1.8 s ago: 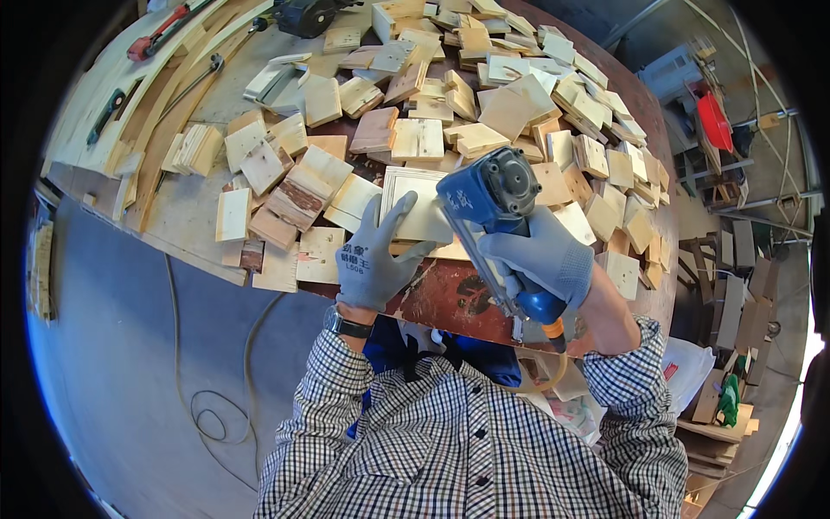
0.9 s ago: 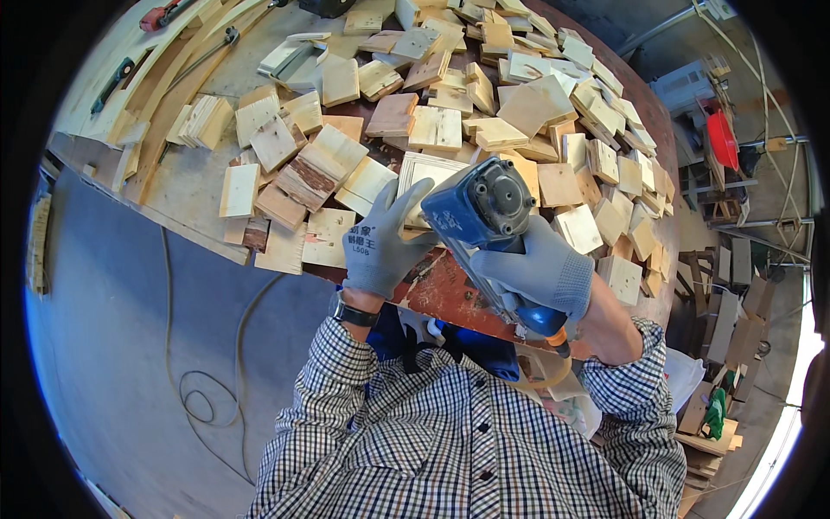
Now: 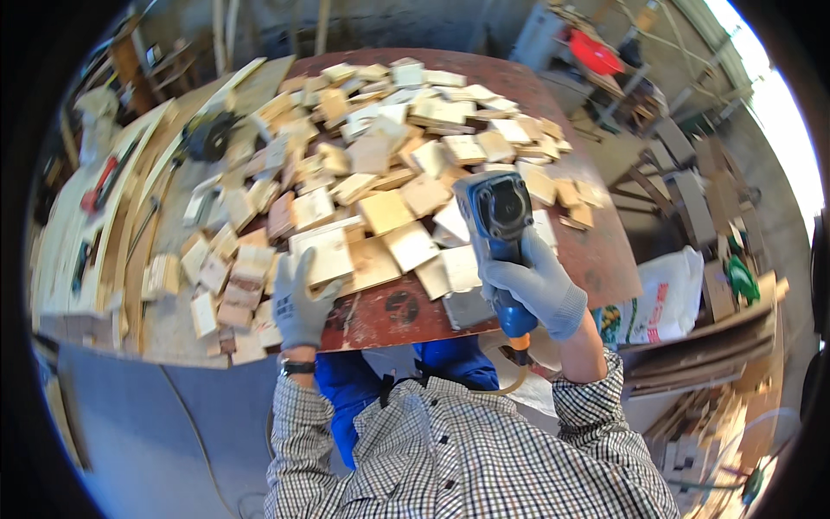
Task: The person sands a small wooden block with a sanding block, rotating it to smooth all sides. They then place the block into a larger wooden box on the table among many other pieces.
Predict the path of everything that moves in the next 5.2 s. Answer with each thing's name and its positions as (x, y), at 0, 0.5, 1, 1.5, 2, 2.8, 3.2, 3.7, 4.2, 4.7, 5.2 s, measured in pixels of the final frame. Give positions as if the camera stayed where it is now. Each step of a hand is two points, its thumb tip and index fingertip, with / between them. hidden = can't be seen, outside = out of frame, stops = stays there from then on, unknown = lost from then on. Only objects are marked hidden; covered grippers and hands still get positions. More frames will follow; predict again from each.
blue pneumatic nail gun: (499, 240) (571, 249) (571, 256) (568, 262) stops
layered wooden block: (323, 257) (316, 250) (329, 262) (333, 282) (372, 332) (362, 358) (349, 358) (357, 358) (353, 349) (383, 366) (362, 388)
dark gray sanding block: (467, 309) (467, 309) (467, 309) (467, 309) (467, 309) (473, 312) (400, 333) (387, 305) (391, 362) (383, 285) (389, 337)
left hand: (338, 285)/(310, 250) (347, 277)/(316, 233) (332, 271)/(317, 231) (323, 287)/(319, 256) (311, 373)/(346, 328) (313, 374)/(349, 335) (331, 372)/(356, 336) (308, 373)/(340, 332) (328, 368)/(353, 333) (339, 368)/(366, 338) (312, 383)/(347, 351)
right hand: (483, 268)/(483, 240) (557, 257)/(587, 247) (569, 264)/(591, 251) (344, 266)/(334, 272) (380, 355)/(389, 308) (476, 333)/(474, 289) (411, 374)/(405, 314) (398, 336)/(383, 281) (404, 397)/(383, 346) (387, 306)/(381, 261) (400, 373)/(384, 324)

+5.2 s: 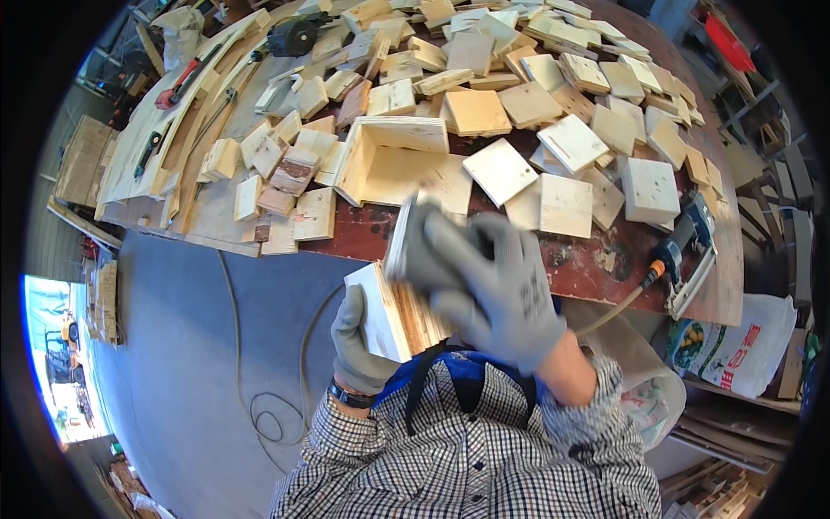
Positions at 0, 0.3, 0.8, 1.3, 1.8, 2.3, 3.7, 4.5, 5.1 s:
layered wooden block: (393, 311) (382, 293) (399, 269) (424, 295) (413, 293) (406, 285) (375, 265) (380, 274) (383, 285)
dark gray sanding block: (434, 249) (424, 237) (425, 300) (445, 222) (480, 197) (498, 184) (412, 255) (446, 299) (482, 202)
left hand: (334, 287)/(390, 261) (327, 285)/(379, 254) (358, 266)/(408, 244) (377, 273)/(423, 251) (346, 280)/(413, 256) (348, 277)/(422, 254) (337, 272)/(406, 240) (333, 279)/(395, 253) (325, 286)/(394, 256)
right hand: (435, 304)/(435, 231) (433, 290)/(431, 216) (435, 345)/(421, 279) (445, 266)/(452, 199) (489, 249)/(490, 170) (496, 207)/(500, 157) (411, 301)/(413, 238) (457, 315)/(463, 270) (478, 238)/(498, 185)

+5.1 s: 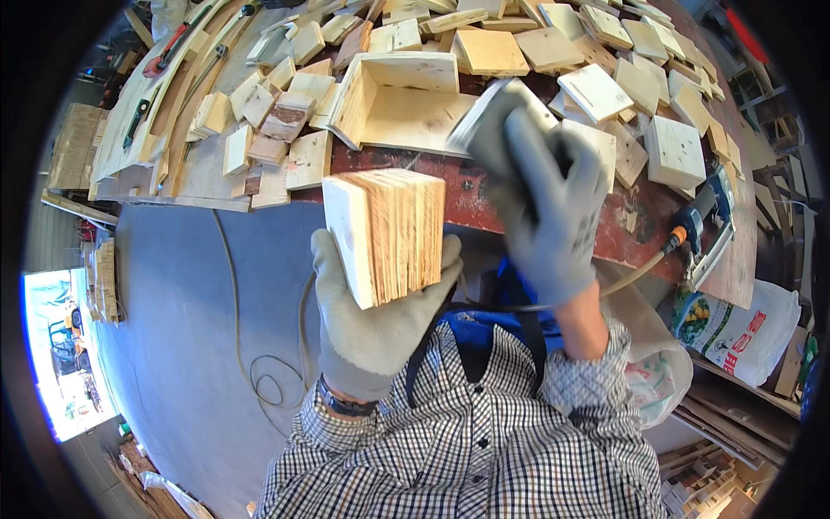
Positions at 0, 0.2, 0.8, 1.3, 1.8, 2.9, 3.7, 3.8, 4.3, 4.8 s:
layered wooden block: (385, 234) (383, 232) (419, 251) (414, 249) (419, 255) (385, 243) (382, 233) (367, 229) (396, 211) (391, 209)
dark gray sanding block: (502, 140) (552, 167) (485, 190) (496, 226) (495, 243) (501, 213) (443, 300) (479, 266) (422, 277) (409, 295)
left hand: (318, 237)/(398, 200) (307, 251)/(380, 201) (457, 295)/(351, 198) (445, 321)/(355, 186) (454, 306)/(358, 197) (376, 303)/(339, 192) (314, 225)/(380, 198) (301, 228)/(362, 197) (328, 218)/(413, 196) (319, 216)/(412, 186)
right hand: (496, 182)/(520, 123) (558, 178)/(551, 141) (492, 227)/(486, 165) (498, 262)/(487, 202) (510, 248)/(487, 217) (502, 243)/(492, 188) (470, 359)/(440, 266) (513, 330)/(496, 226) (424, 312)/(413, 264) (418, 321)/(402, 281)

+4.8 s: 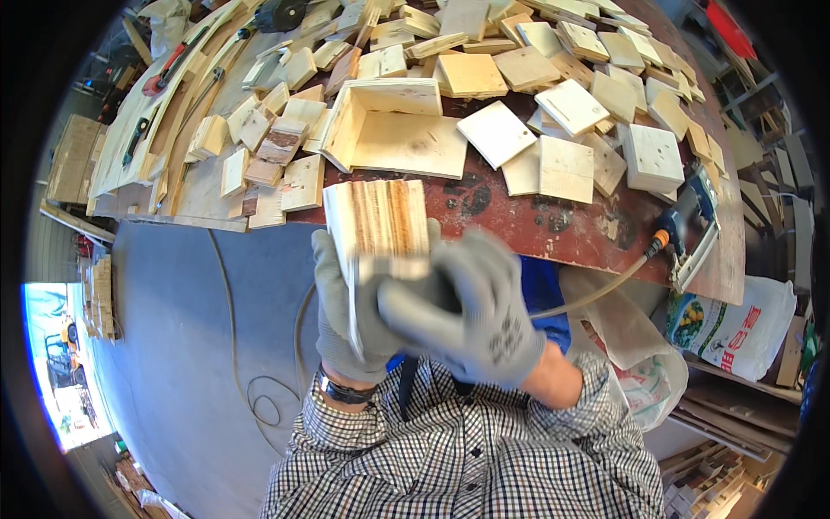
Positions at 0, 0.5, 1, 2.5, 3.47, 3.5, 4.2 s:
layered wooden block: (377, 227) (360, 239) (365, 240) (401, 275) (416, 287) (414, 282) (433, 276)
dark gray sanding block: (396, 306) (405, 212) (417, 181) (417, 205) (491, 246) (487, 255) (497, 227)
left hand: (311, 235)/(396, 206) (343, 239)/(393, 211) (431, 269)/(397, 223) (333, 255)/(392, 236) (404, 271)/(387, 216) (407, 271)/(379, 212) (411, 366)/(337, 240)
right hand: (405, 331)/(388, 292) (419, 289)/(433, 197) (424, 246)/(451, 148) (432, 260)/(429, 183) (502, 246)/(490, 207) (504, 258)/(490, 219) (451, 304)/(486, 256)

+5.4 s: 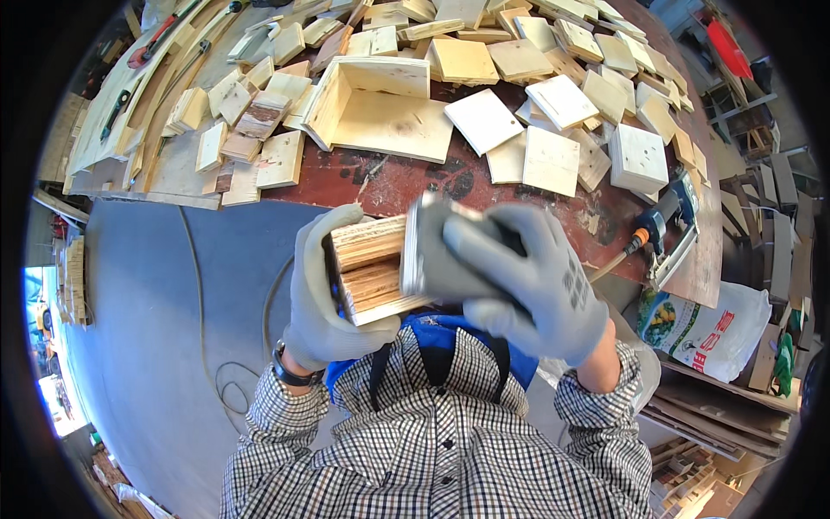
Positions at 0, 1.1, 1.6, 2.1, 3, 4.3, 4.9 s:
layered wooden block: (379, 269) (385, 283) (381, 270) (388, 264) (405, 253) (411, 244) (351, 254)
dark gray sanding block: (451, 253) (457, 225) (461, 242) (456, 277) (487, 211) (475, 198) (429, 235)
left hand: (398, 316)/(351, 211) (376, 341)/(351, 221) (373, 315)/(357, 212) (421, 313)/(372, 202) (412, 294)/(364, 214) (412, 282)/(381, 200) (296, 285)/(331, 216)
right hand: (469, 316)/(458, 230) (458, 294)/(483, 195) (459, 311)/(484, 216) (469, 341)/(469, 260) (485, 256)/(513, 188) (481, 223)/(492, 183) (430, 305)/(458, 221)

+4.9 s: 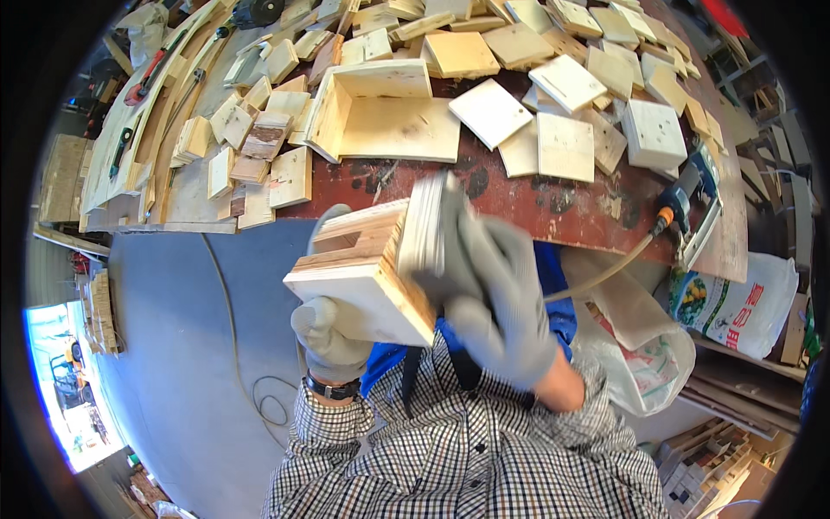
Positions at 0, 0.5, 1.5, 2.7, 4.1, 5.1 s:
layered wooden block: (363, 270) (353, 254) (376, 229) (369, 301) (391, 256) (385, 229)
dark gray sanding block: (438, 243) (432, 327) (379, 286) (449, 228) (425, 184) (477, 208)
left hand: (311, 308)/(340, 234) (287, 269)/(341, 221) (352, 269)/(383, 218) (340, 330)/(350, 233) (330, 252)/(380, 221) (417, 271)/(396, 235)
right hand: (447, 313)/(466, 225) (452, 390)/(439, 313) (418, 327)/(389, 240) (484, 286)/(461, 195) (443, 225)/(448, 163) (489, 282)/(494, 190)

